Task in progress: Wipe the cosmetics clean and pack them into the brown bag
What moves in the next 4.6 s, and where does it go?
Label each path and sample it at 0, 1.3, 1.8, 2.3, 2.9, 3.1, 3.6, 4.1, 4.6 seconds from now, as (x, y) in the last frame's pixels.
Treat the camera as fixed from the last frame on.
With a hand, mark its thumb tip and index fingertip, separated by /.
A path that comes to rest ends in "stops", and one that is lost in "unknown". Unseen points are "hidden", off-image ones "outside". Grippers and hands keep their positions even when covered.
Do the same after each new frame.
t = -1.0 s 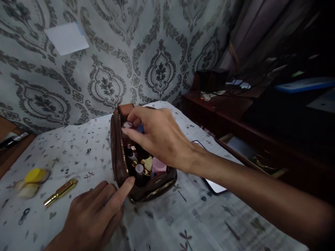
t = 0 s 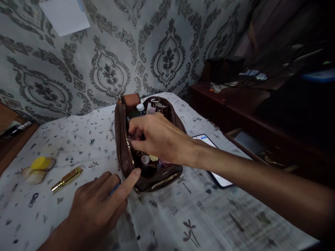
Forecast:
gold cosmetic tube: (66, 179) (66, 179) (66, 179) (70, 180) (86, 194) (83, 195) (71, 206) (65, 211) (68, 206)
blue wiping cloth: (115, 188) (113, 203) (46, 179) (67, 181) (84, 188) (75, 191) (54, 204) (58, 202) (56, 209)
left hand: (123, 188)/(138, 171) (113, 194)/(125, 171) (46, 174)/(53, 166) (68, 183)/(71, 173) (87, 191)/(92, 184) (77, 189)/(82, 189) (49, 189)/(67, 190) (57, 191)/(71, 175) (57, 197)/(76, 177)
right hand: (135, 139)/(133, 140) (140, 141)/(135, 150) (116, 191)/(105, 189) (76, 215)/(77, 203) (81, 196)/(91, 183) (82, 196)/(91, 181) (77, 201)/(85, 188) (66, 222)/(82, 201) (73, 205)/(86, 199)

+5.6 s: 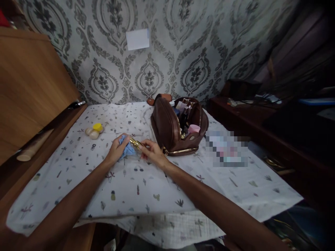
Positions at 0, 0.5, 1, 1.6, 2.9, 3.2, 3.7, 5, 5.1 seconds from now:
blue wiping cloth: (128, 148) (125, 147) (126, 147) (126, 147) (128, 149) (128, 150) (128, 151) (131, 154) (131, 154)
left hand: (130, 137)/(130, 142) (131, 138)/(129, 142) (131, 138)/(131, 140) (131, 138)/(132, 138) (134, 141)/(135, 140) (135, 143)/(130, 146) (134, 142)/(135, 146) (139, 158)/(139, 151) (139, 158)/(139, 151)
right hand: (136, 146)/(139, 148) (136, 148)/(139, 146) (135, 150)/(139, 146) (138, 145)/(137, 153) (136, 149)/(136, 151) (133, 155)/(137, 151) (135, 153)/(133, 157) (145, 138)/(147, 138) (146, 138)/(148, 137)

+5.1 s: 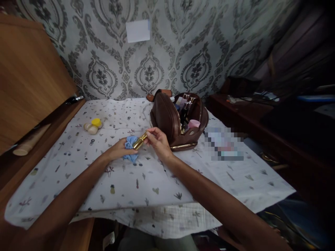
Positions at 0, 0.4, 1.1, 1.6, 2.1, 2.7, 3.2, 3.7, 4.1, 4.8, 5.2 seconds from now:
gold cosmetic tube: (140, 141) (142, 138) (136, 148) (139, 147) (139, 142) stops
blue wiping cloth: (131, 149) (129, 147) (132, 141) (133, 145) (128, 145) (133, 143) (131, 142) (132, 143) (133, 142) (129, 143) (134, 142)
left hand: (138, 152)/(138, 145) (137, 144)/(138, 141) (128, 129)/(136, 137) (139, 143)/(137, 142) (134, 144)/(133, 140) (138, 145)/(138, 137) (139, 146)/(138, 141) (138, 146)/(138, 141) (134, 143)/(138, 137) (133, 143)/(133, 143) (135, 144)/(136, 143)
right hand: (146, 132)/(148, 131) (146, 132)/(145, 129) (141, 138)/(144, 140) (140, 138)/(145, 140) (142, 136)/(142, 133) (140, 137)/(144, 141) (139, 140)/(139, 137) (139, 139)/(144, 141) (140, 138)/(142, 138) (139, 137)/(145, 141) (140, 137)/(145, 140)

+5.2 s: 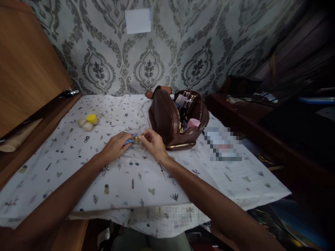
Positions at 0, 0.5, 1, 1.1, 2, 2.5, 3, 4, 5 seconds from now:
gold cosmetic tube: (137, 139) (137, 138) (144, 135) (149, 137) (202, 122) (226, 109) (207, 114) (183, 128) (182, 128)
blue wiping cloth: (130, 140) (131, 138) (130, 140) (133, 138) (175, 142) (172, 123) (169, 128) (167, 129) (129, 138)
left hand: (132, 142)/(133, 141) (132, 142)/(134, 140) (135, 140)/(134, 138) (138, 138)/(139, 136) (180, 152)/(190, 148) (171, 133)/(185, 119) (167, 131)/(182, 121) (167, 131)/(185, 117) (133, 138)/(133, 137)
right hand: (137, 135)/(142, 138) (137, 137)/(143, 138) (142, 135)/(144, 137) (152, 135)/(153, 137) (205, 116)/(205, 112) (231, 94)/(219, 102) (208, 117)/(205, 106) (194, 123)/(190, 124) unknown

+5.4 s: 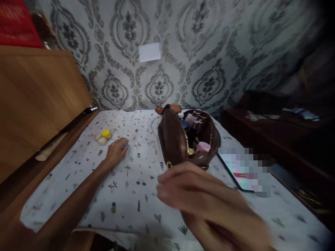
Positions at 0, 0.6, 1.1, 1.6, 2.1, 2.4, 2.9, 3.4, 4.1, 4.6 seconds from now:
blue wiping cloth: (125, 145) (98, 138) (99, 138) (106, 134) (117, 141) (125, 145) (129, 157) (137, 155) (135, 153) (134, 156)
small jar with yellow lid: (106, 134) (106, 134) (106, 134) (108, 134) (116, 136) (130, 144) (143, 159) (145, 160) (142, 157) (143, 153)
left hand: (126, 144)/(128, 142) (100, 136)/(100, 137) (102, 136)/(100, 136) (112, 133)/(106, 134) (115, 138)/(118, 134) (131, 147)/(133, 140) (134, 165)/(134, 153) (141, 156)/(139, 155) (138, 148)/(135, 153) (137, 149)/(143, 146)

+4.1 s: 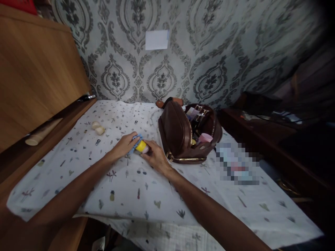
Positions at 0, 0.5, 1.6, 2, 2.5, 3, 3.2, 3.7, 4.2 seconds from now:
blue wiping cloth: (137, 142) (136, 145) (135, 144) (137, 144) (136, 144) (143, 143) (146, 139) (138, 143) (135, 141)
small jar with yellow lid: (142, 147) (144, 144) (144, 142) (145, 143) (146, 141) (149, 144) (153, 140) (147, 139) (147, 138)
left hand: (140, 137)/(136, 142) (140, 137)/(145, 135) (144, 143)/(145, 137) (144, 142)/(147, 138) (145, 144)/(146, 136) (147, 148)/(151, 143) (146, 149)/(153, 144) (145, 142)/(146, 131) (143, 138)/(143, 134)
right hand: (141, 155)/(140, 141) (142, 149)/(145, 140) (145, 144)/(149, 137) (146, 142)/(148, 141) (147, 142)/(149, 138) (151, 138)/(149, 143) (154, 135)/(151, 139) (152, 137)/(149, 139) (147, 142)/(149, 139)

